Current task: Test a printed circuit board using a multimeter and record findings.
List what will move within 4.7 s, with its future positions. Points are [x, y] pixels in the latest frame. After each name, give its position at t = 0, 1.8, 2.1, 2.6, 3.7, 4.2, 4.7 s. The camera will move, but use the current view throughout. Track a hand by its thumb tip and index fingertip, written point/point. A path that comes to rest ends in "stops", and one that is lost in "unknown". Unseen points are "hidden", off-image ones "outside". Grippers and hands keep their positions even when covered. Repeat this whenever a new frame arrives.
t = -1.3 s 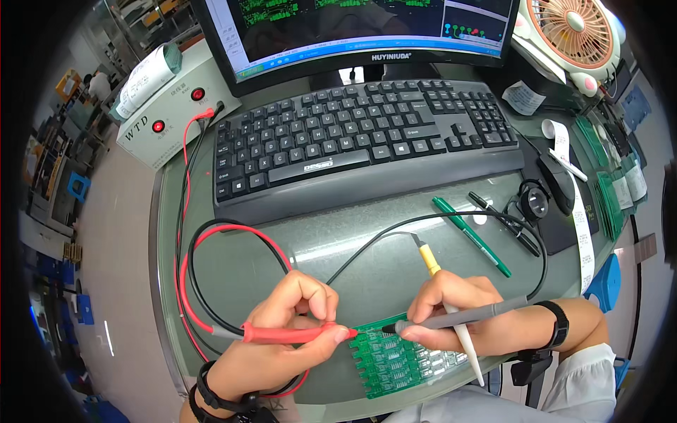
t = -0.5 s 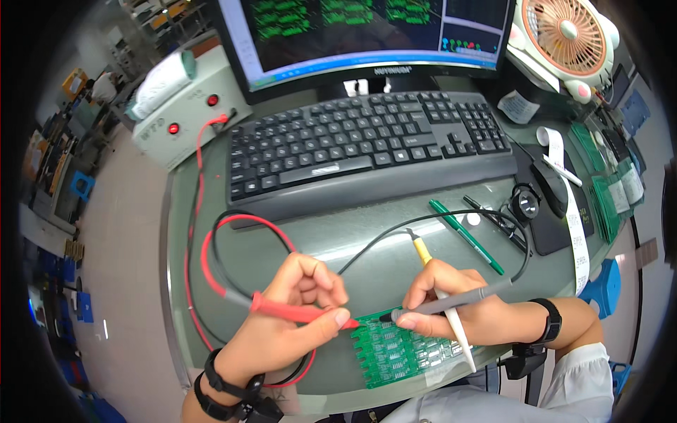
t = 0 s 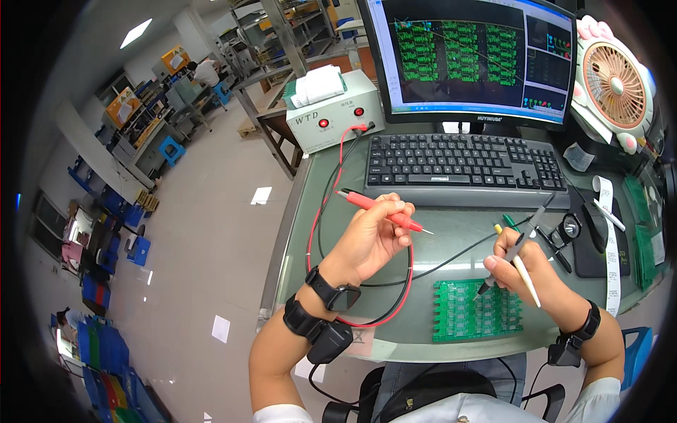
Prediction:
red test probe: [381, 210] [362, 201] [366, 202] [362, 202] [333, 278] [327, 265] [327, 265]
gray test probe: [517, 245] [349, 177] [352, 176] [347, 174] [338, 250] [336, 243] [336, 243]
white and yellow craft knife: [520, 270] [429, 283] [439, 281] hidden [478, 224] [469, 239] [469, 239]
green circuit board panel: [476, 311] [491, 301] [484, 328] [665, 248] hidden hidden hidden
left hand: [397, 201]/[398, 202] [389, 199]/[387, 198] [395, 202]/[392, 206] [385, 202]/[389, 200] [350, 279]/[355, 260] unknown
right hand: [486, 263]/[502, 263] [437, 322]/[422, 282] [437, 315]/[431, 280] unknown

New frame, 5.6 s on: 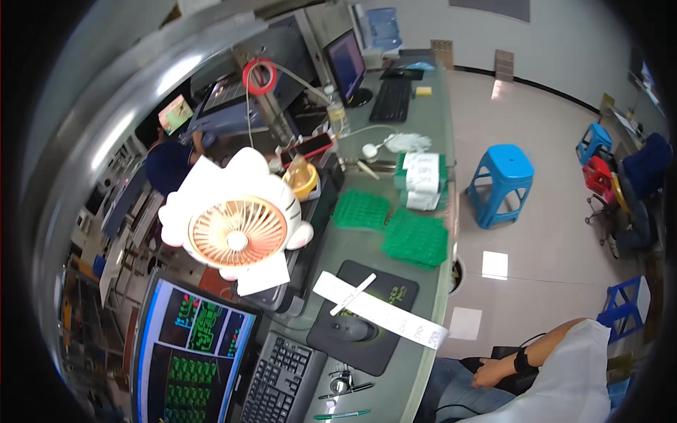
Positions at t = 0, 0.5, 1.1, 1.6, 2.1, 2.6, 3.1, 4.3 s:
white and yellow craft knife: outside outside outside outside outside outside outside [423, 298]
left hand: outside outside outside [448, 404]/[450, 404] [463, 361]/[455, 354] [453, 362]/[439, 351] [456, 415]/[446, 413] [436, 354]/[422, 341]
right hand: [485, 387]/[476, 386] [473, 385]/[468, 379] [442, 334]/[438, 323] [451, 319]/[458, 318] [446, 316]/[453, 313] [398, 367]/[396, 365] outside [423, 312]/[421, 315]

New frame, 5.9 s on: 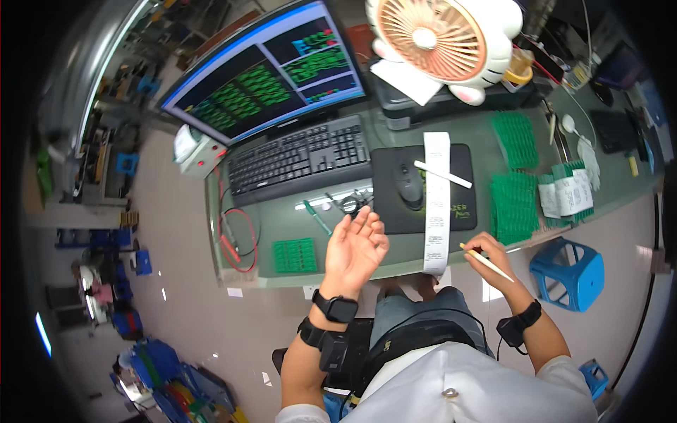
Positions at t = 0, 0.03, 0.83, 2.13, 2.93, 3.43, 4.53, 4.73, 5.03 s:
white and yellow craft knife: [488, 263] [488, 264] [373, 253] [289, 221] [289, 221] hidden hidden hidden hidden
left hand: [349, 216]/[367, 210] [346, 217]/[365, 210] [288, 224]/[287, 244] [155, 405]/[175, 419] [363, 281]/[364, 285] [433, 272]/[443, 267] [427, 234]/[424, 231] [419, 225]/[426, 219] [434, 252]/[443, 241]
right hand: [467, 255]/[467, 249] [466, 257]/[466, 250] [383, 281]/[397, 273] [412, 284]/[411, 291] [419, 274]/[426, 268] [422, 268]/[421, 261] [426, 247]/[423, 246] [428, 259]/[428, 254] [504, 262]/[490, 256]

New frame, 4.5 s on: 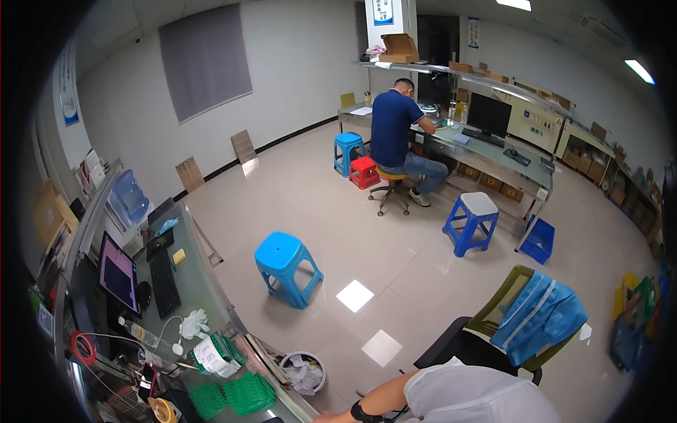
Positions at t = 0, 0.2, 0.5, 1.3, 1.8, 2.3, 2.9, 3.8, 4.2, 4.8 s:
torn piece of white printed paper: hidden hidden [284, 413] hidden hidden [257, 417] [240, 414] outside outside outside
right hand: outside outside [273, 403]/[278, 411] outside outside outside/[281, 420] outside/[253, 419] outside outside outside

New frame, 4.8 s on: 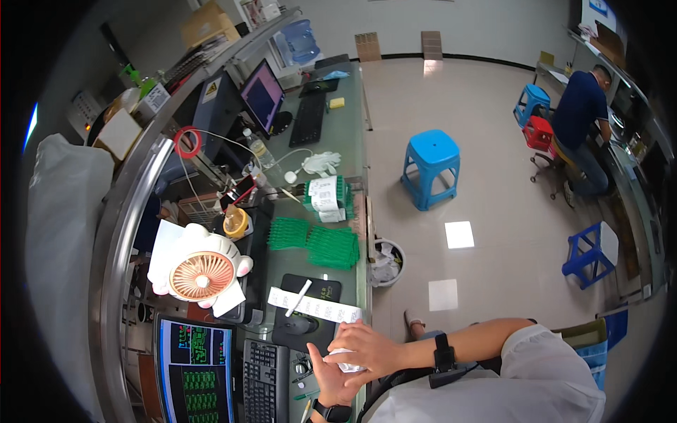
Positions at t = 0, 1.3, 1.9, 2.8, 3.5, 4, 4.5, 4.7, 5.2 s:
small stack of green circuit boards: hidden [333, 418] [333, 418] [333, 418] [333, 418] [333, 418] [333, 418] [336, 420] [317, 413]
thick stack of green circuit boards: [333, 247] [333, 247] [341, 259] [337, 255] [345, 258] [339, 253] [337, 252] stops
long white printed paper strip: [314, 308] [315, 272] [311, 307] stops
torn piece of white printed paper: [347, 360] [386, 237] hidden hidden hidden hidden hidden hidden hidden
left hand: [312, 343]/[350, 326] [340, 300]/[352, 298] [350, 274]/[356, 274] [345, 263]/[328, 263] [352, 259]/[330, 257] [333, 250]/[330, 255] [353, 382]/[349, 381] outside/[339, 419] [334, 417]/[320, 413]
right hand: [346, 380]/[330, 360] [391, 235]/[391, 232] [342, 252]/[329, 241] [347, 252]/[333, 239] [357, 258]/[335, 245] [343, 245]/[337, 240] [337, 246]/[331, 237] [333, 245]/[325, 237] [356, 255]/[346, 249]

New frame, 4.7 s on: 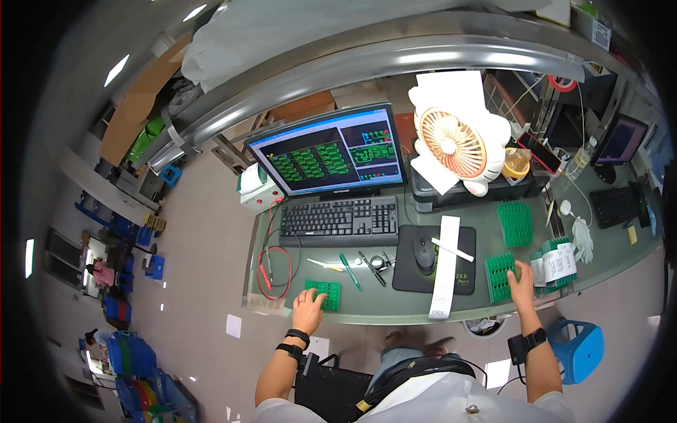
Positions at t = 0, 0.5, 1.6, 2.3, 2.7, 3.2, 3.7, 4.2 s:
small stack of green circuit boards: [324, 295] [330, 274] [328, 269] [337, 271] [336, 276] stops
left hand: [320, 309]/[325, 296] [326, 289]/[330, 276] [270, 323]/[272, 326] [331, 287]/[335, 258] [328, 292]/[336, 267] [331, 295]/[334, 272] [318, 256]/[323, 261] [309, 259]/[311, 271]
right hand: [511, 276]/[518, 264] [503, 304]/[508, 293] [473, 294]/[477, 306] [460, 343]/[458, 350] [447, 346]/[445, 353] [446, 341]/[444, 348] [445, 335]/[443, 344] [432, 355]/[431, 360]

